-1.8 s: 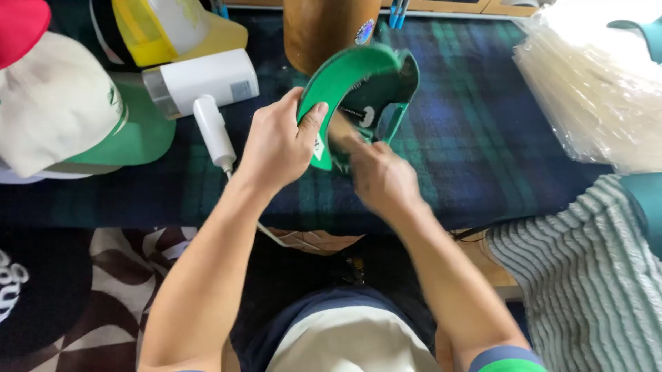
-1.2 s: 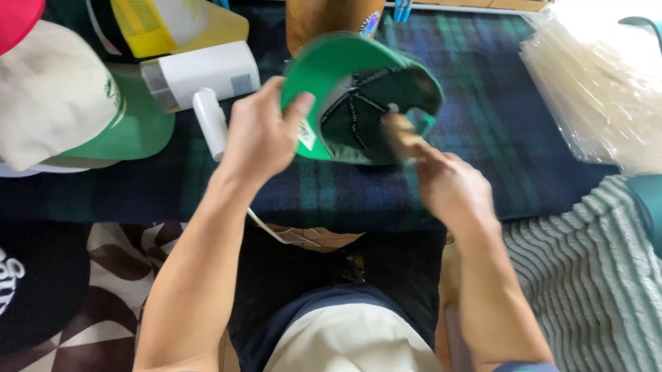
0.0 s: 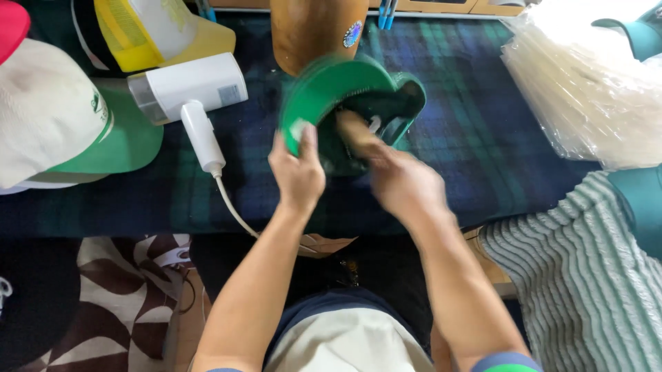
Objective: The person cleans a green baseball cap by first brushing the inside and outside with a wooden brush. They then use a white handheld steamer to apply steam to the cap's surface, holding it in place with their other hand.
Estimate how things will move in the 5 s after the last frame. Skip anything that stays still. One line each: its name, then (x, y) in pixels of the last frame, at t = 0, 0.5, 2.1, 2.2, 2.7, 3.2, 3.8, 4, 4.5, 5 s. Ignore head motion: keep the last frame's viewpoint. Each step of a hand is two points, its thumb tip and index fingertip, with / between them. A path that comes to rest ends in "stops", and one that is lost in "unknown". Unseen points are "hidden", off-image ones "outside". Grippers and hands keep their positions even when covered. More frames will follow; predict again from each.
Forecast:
green baseball cap with smiley logo: (352, 112) (347, 103) (388, 76) (392, 90) (389, 94) (357, 74) (349, 104) (344, 100) (355, 126) (349, 122)
wooden brush: (360, 134) (390, 130) (368, 136) (368, 119) (370, 131) (363, 169) (438, 21) (406, 17) (324, 105) (319, 87)
left hand: (308, 125)/(306, 122) (300, 117)/(296, 108) (376, 26)/(390, 19) (371, 46)/(393, 20) (375, 69)/(391, 40) (327, 30)/(324, 6) (319, 169)/(297, 143) (314, 167)/(301, 147) (310, 157)/(308, 144) (310, 156)/(307, 146)
right hand: (382, 163)/(372, 147) (405, 162)/(403, 153) (407, 166)/(396, 146) (392, 145)/(378, 123) (391, 161)/(376, 149) (402, 183)/(398, 182) (410, 86)/(429, 80) (415, 54)/(424, 67) (349, 112)/(349, 102) (340, 115)/(349, 110)

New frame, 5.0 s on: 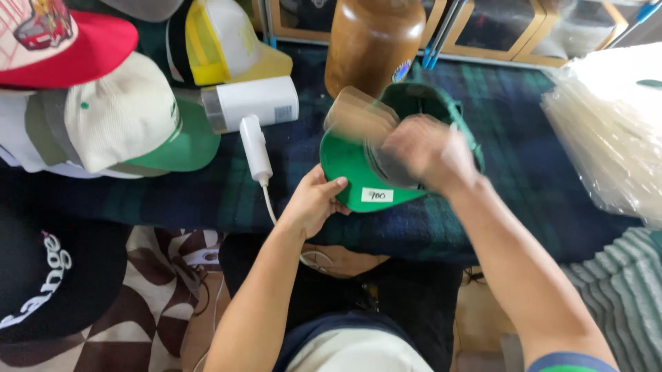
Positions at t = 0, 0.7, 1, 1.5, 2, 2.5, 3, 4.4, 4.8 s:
green baseball cap with smiley logo: (388, 153) (394, 158) (392, 155) (397, 160) (381, 150) (359, 128) (362, 126) (387, 137) (380, 133)
wooden brush: (367, 119) (371, 133) (378, 118) (378, 117) (404, 91) (426, 157) (353, 191) (446, 164) (395, 158)
left hand: (348, 180)/(346, 170) (349, 182)/(348, 170) (350, 182)/(348, 168) (353, 187)/(349, 172) (342, 148)/(344, 137) (327, 159)/(323, 142) (321, 154)/(319, 144) (354, 164)/(352, 151) (352, 166)/(347, 153)
right hand: (383, 146)/(392, 142) (383, 158)/(405, 153) (388, 148)/(408, 152) (396, 137)/(414, 143) (422, 129)/(427, 127) (429, 193)/(430, 175) (383, 216)/(381, 208) (453, 201)/(452, 182) (420, 185)/(414, 175)

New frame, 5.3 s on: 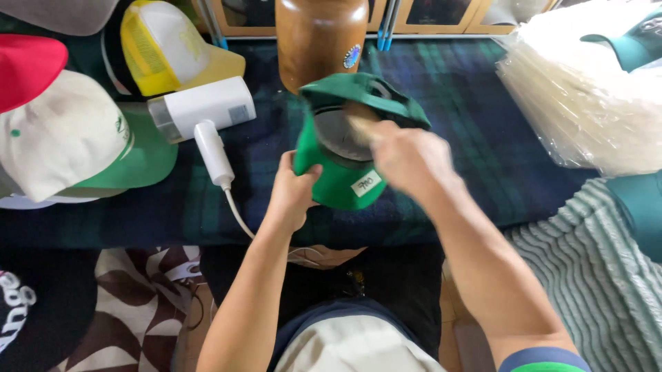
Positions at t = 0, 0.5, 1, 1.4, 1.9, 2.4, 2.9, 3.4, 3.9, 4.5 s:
green baseball cap with smiley logo: (350, 139) (342, 137) (355, 120) (342, 119) (346, 125) (343, 124) (336, 124) (336, 128) (342, 129) (374, 110)
wooden brush: (364, 125) (348, 120) (358, 143) (375, 148) (373, 129) (342, 166) (380, 137) (351, 133) (346, 170) (381, 154)
left hand: (322, 165)/(312, 155) (325, 170)/(321, 164) (307, 126)/(307, 107) (302, 110)/(304, 89) (312, 156)/(305, 148) (294, 139)/(290, 139) (292, 142)/(288, 141) (297, 144)/(292, 141) (299, 144)/(294, 135) (344, 88)/(350, 81)
right hand: (376, 148)/(386, 152) (364, 132)/(362, 132) (377, 165)/(377, 156) (388, 176)/(386, 161) (388, 166)/(386, 150) (365, 183)/(363, 173) (386, 159)/(386, 154) (385, 153)/(382, 136) (372, 190)/(369, 179) (412, 183)/(401, 163)

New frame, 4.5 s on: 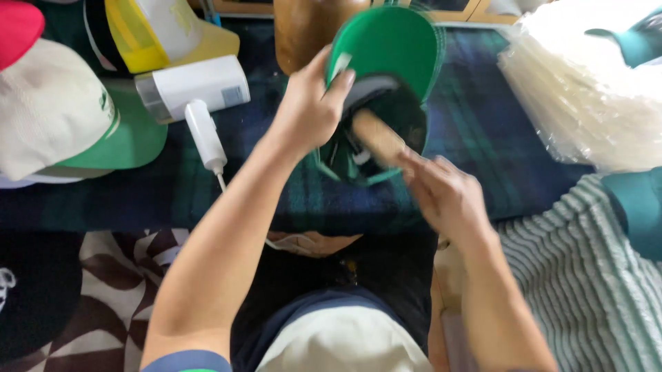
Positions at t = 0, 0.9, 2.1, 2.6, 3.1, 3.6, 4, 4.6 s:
green baseball cap with smiley logo: (378, 93) (362, 97) (394, 102) (348, 94) (344, 108) (309, 70) (340, 116) (336, 108)
wooden brush: (383, 141) (375, 180) (378, 134) (388, 125) (370, 130) (462, 135) (423, 142) (402, 119)
left hand: (348, 68)/(354, 60) (345, 59)/(354, 40) (378, 80)/(383, 71) (307, 129)/(269, 107) (303, 161)/(292, 147) (276, 149)/(278, 141) (303, 189)/(300, 158) (300, 110)/(290, 110)
right hand: (413, 171)/(402, 150) (414, 201)/(397, 190) (401, 166)/(390, 158) (405, 160)/(404, 142) (393, 161)/(390, 150) (455, 168)/(446, 166) (428, 171)/(426, 161) (408, 148)/(411, 138)

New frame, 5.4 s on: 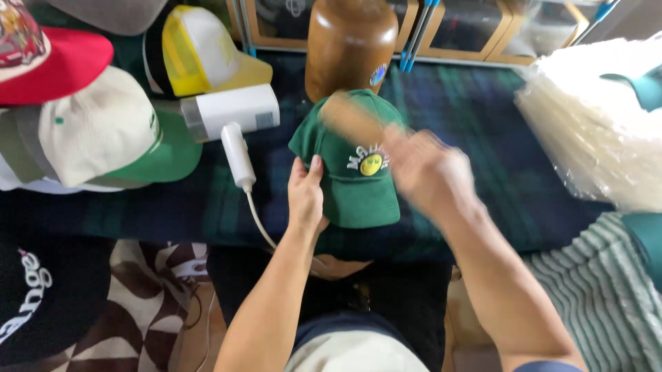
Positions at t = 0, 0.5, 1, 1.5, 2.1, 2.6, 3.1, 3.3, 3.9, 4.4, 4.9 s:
green baseball cap with smiley logo: (350, 158) (349, 158) (348, 168) (366, 96) (357, 30) (357, 34) (359, 31) (357, 44) (356, 31) (356, 93) (356, 109)
wooden brush: (359, 122) (453, 152) (459, 144) stops
rounded wooden hat block: (351, 46) (351, 46) (351, 46) (351, 46) (351, 46) (351, 46) (351, 46) (351, 46) outside (352, 74) hidden
left hand: (315, 157)/(317, 153) (308, 148)/(286, 144) (297, 156)/(299, 134) (286, 78)/(288, 55) outside outside outside (315, 6)/outside (304, 8)/(305, 12) (294, 62)/(296, 59) (288, 99)/(300, 102)
right hand: (406, 143)/(405, 135) (454, 162)/(460, 165) (406, 127)/(391, 135) (435, 84)/(429, 64) (399, 7)/outside outside outside outside (393, 17)/(380, 25) (405, 88)/(395, 92) (425, 104)/(410, 99)

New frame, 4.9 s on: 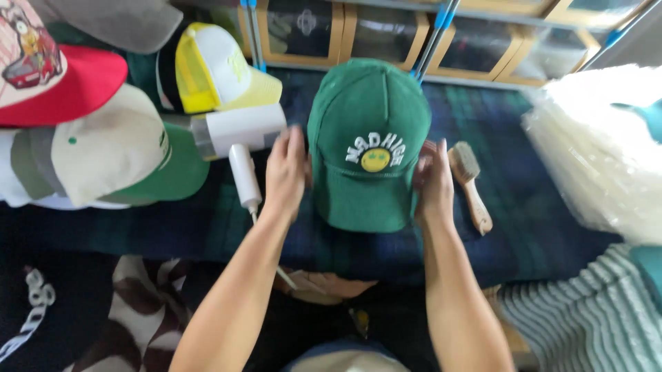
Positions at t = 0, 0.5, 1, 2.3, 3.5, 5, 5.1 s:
green baseball cap with smiley logo: (368, 145) (368, 145) (370, 159) (377, 154) stops
wooden brush: (470, 184) (470, 184) (470, 184) (469, 173) (437, 139) (404, 162) (409, 163)
left hand: (297, 136)/(309, 137) (318, 157)/(308, 142) (335, 71)/(346, 90) (338, 96)/(327, 75) (350, 120)/(339, 88) (374, 206)/(369, 189) (373, 206)/(367, 192)
right hand: (438, 146)/(422, 138) (426, 159)/(428, 150) (409, 83)/(385, 86) (461, 186)/(487, 174) (438, 172)/(432, 160) (412, 204)/(423, 176) (413, 205)/(423, 177)

